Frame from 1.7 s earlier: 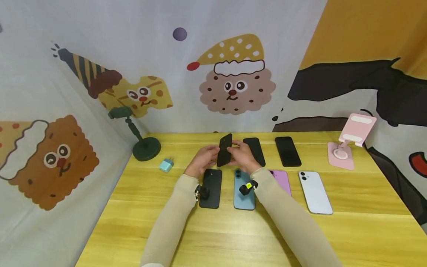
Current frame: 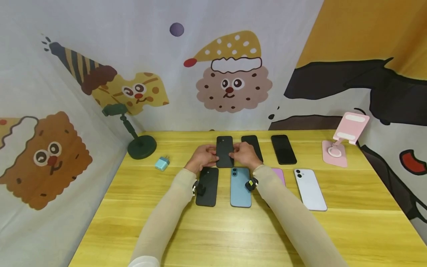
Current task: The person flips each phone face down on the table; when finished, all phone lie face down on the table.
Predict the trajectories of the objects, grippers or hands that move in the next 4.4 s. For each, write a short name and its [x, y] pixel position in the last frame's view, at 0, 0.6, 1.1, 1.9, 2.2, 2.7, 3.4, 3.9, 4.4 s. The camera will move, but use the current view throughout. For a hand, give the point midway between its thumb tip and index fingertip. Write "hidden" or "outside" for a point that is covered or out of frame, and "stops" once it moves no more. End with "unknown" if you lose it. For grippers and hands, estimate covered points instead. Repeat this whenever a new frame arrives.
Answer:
black phone: [254, 148] [254, 148] [254, 148] [254, 148] [254, 148] [254, 148] [251, 150] [245, 150] [249, 149]
left hand: [219, 152] [219, 152] [218, 151] [229, 148] [239, 149] [244, 148] [245, 144] [241, 142] [242, 140]
right hand: [231, 152] [232, 151] [230, 152] [240, 146] [247, 146] [255, 145] [254, 147] stops

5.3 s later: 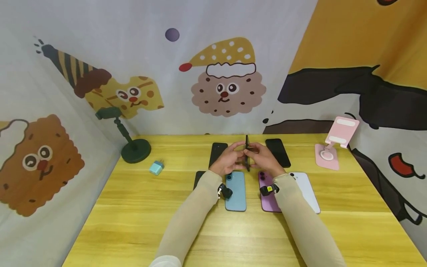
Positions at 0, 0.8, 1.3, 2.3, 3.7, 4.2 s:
left hand: [247, 148] [250, 147] [245, 146] [243, 150] [243, 156] [249, 153]
right hand: [247, 148] [254, 141] [257, 140] [257, 149] [258, 152] [259, 149]

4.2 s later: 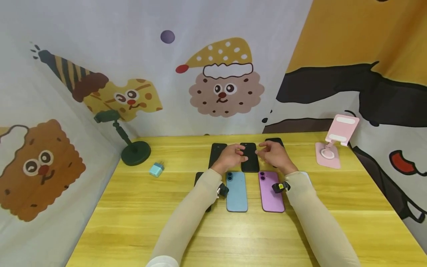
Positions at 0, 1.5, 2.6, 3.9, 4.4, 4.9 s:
black phone: [276, 145] [278, 152] [279, 150] [281, 146] [280, 151] [280, 153]
left hand: [248, 153] [274, 150] [282, 155] [276, 148] [275, 150] [272, 153]
right hand: [259, 149] [282, 143] [283, 141] [292, 139] [290, 147] [289, 151]

